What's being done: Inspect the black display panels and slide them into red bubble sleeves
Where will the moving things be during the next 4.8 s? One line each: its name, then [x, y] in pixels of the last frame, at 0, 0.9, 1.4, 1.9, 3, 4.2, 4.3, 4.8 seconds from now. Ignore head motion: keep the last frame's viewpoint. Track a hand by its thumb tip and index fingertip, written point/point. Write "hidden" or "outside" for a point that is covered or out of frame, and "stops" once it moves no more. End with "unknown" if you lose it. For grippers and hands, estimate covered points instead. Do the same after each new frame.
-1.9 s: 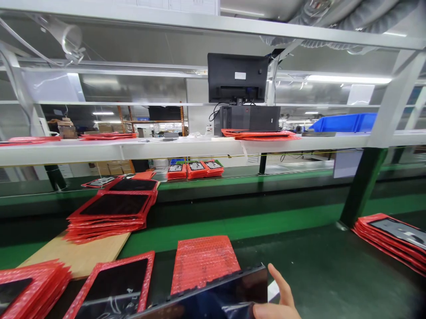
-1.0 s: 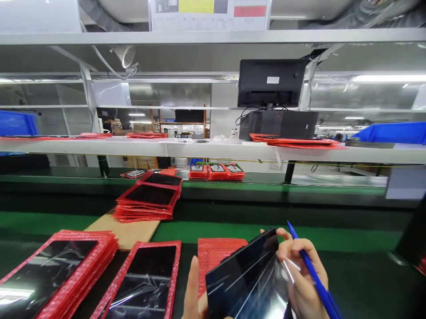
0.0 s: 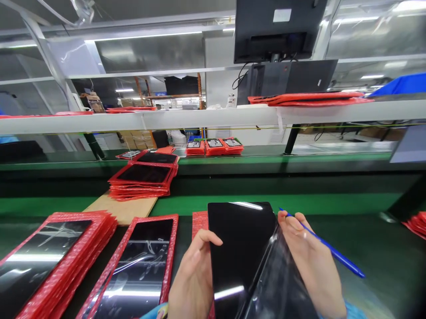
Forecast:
blue pen: [323, 243] [306, 232] [299, 236] [290, 255] [279, 284] [277, 280] [277, 281] [279, 274]
black display panel: [250, 264] [251, 259] [243, 273] [240, 275] [207, 276] [151, 269] [148, 269] [161, 263]
red bubble sleeve: [201, 229] [201, 229] [201, 229] [201, 229] [208, 271] [155, 268] [151, 268] [167, 261]
left hand: [202, 246]/[218, 244] [209, 229]/[217, 209] [207, 227]/[201, 215] [203, 232]/[197, 222] [192, 245]/[186, 227] unknown
right hand: [293, 220]/[296, 215] [276, 217]/[287, 208] [276, 219]/[274, 210] [272, 244]/[267, 235] [254, 271]/[245, 257] [247, 275]/[264, 290] [247, 277]/[264, 291] [248, 262]/[263, 281]

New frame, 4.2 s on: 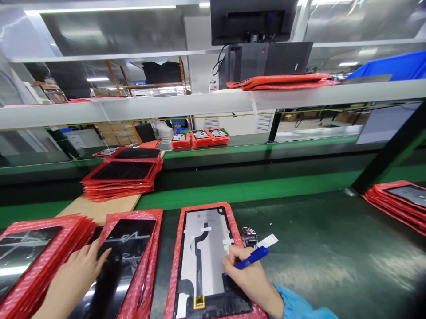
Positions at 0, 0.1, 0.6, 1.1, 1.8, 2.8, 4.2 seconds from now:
blue pen: [252, 259] [251, 259] [253, 253] [282, 256] [295, 251] [285, 228] [270, 245]
black display panel: [122, 268] [119, 268] [110, 266] stops
black display panel: [209, 262] [209, 262] [209, 262] [209, 260] [208, 236] [218, 223] [186, 201]
red bubble sleeve: [127, 266] [123, 266] [113, 264] stops
right hand: [225, 258]/[239, 269] [225, 260]/[239, 270] [225, 247]/[239, 261] [253, 238]/[244, 252] [252, 233]/[243, 221] [268, 214]/[239, 209] [236, 232]/[230, 200]

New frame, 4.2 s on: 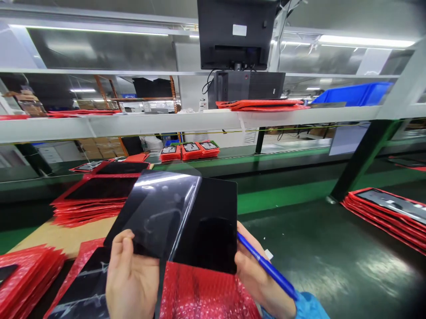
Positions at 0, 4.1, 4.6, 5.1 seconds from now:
blue pen: [268, 265] [281, 246] [278, 241] [279, 242]
black display panel: [178, 222] [219, 263] [219, 260] [219, 259]
right hand: [233, 255]/[224, 218] [256, 239]/[265, 233] [252, 233]/[260, 228] [252, 232]/[260, 226]

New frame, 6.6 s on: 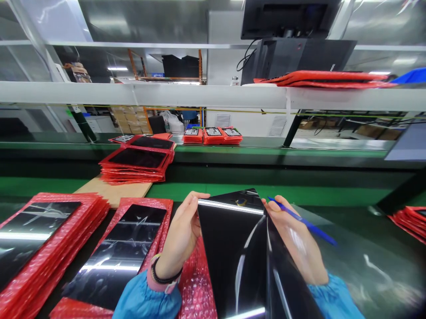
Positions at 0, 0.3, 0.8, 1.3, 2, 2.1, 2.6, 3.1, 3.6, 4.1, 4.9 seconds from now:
blue pen: [303, 222] [290, 223] [283, 224] [282, 242] [263, 271] [262, 271] [286, 269] [275, 276] [268, 270] [275, 259] [324, 250]
black display panel: [243, 259] [249, 258] [234, 258] [230, 255] [232, 262] [229, 263] [126, 248] [124, 255] [148, 222] stops
black display panel: hidden hidden hidden hidden hidden hidden [225, 257] [225, 257] [225, 257] [226, 257] [235, 224]
red bubble sleeve: [198, 279] [198, 279] [198, 279] [198, 279] [225, 257] [223, 258] [128, 249] [128, 254] [152, 220] stops
left hand: [199, 195]/[207, 198] [198, 194]/[207, 195] [202, 211]/[197, 201] [197, 210]/[194, 207] [197, 229]/[189, 231] [197, 229]/[190, 226] [124, 219]/[124, 209] [143, 222]/[139, 214] [198, 250]/[199, 236] [213, 242]/[208, 234] [213, 203]/[201, 189]
right hand: [270, 209]/[278, 198] [259, 207]/[268, 194] [263, 209]/[263, 202] [266, 231]/[259, 225] [240, 260]/[235, 251] [238, 264]/[233, 252] [258, 244]/[245, 243] [235, 255]/[245, 267] [240, 266]/[254, 276] [243, 249]/[253, 262] [282, 219]/[266, 211]

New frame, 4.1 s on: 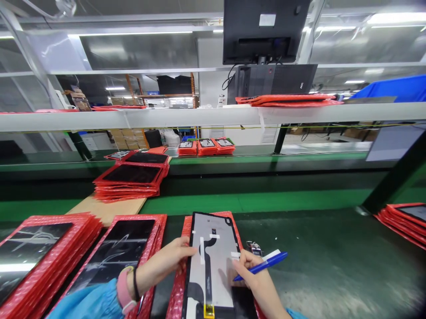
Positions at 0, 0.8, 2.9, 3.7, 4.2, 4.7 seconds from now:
blue pen: [262, 266] [297, 251] [283, 254] [261, 265] [276, 266] hidden
black display panel: [214, 267] [219, 232] [231, 222] [210, 212] [201, 221] [196, 233]
left hand: [202, 253]/[198, 245] [199, 214]/[190, 201] [203, 229]/[207, 240] [170, 202]/[171, 199] [159, 200]/[160, 200] [159, 200]/[158, 198]
right hand: [231, 258]/[242, 271] [260, 224]/[249, 218] [266, 250]/[244, 215] [238, 274]/[227, 214] [239, 252]/[233, 225] unknown

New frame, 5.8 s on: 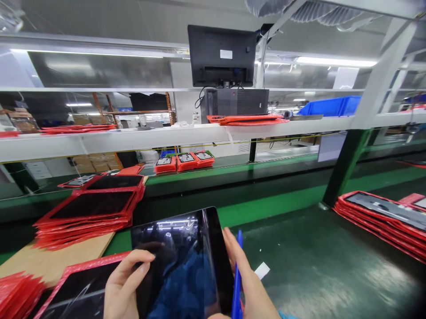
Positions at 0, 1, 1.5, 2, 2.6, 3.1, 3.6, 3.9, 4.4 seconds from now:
blue pen: [238, 276] [283, 264] [270, 248] [267, 247] [272, 244] [262, 244] [265, 259] [270, 257] [287, 271]
black display panel: [181, 266] [208, 275] [216, 268] [209, 275] [211, 283] [208, 283] [205, 281] [209, 280] [206, 286]
right hand: [225, 266]/[221, 227] [260, 266]/[269, 267] [248, 243]/[255, 240] [240, 236]/[249, 235] [245, 233]/[255, 223] [236, 233]/[244, 223] [237, 243]/[246, 236] [244, 258]/[255, 254] [253, 271]/[270, 280]

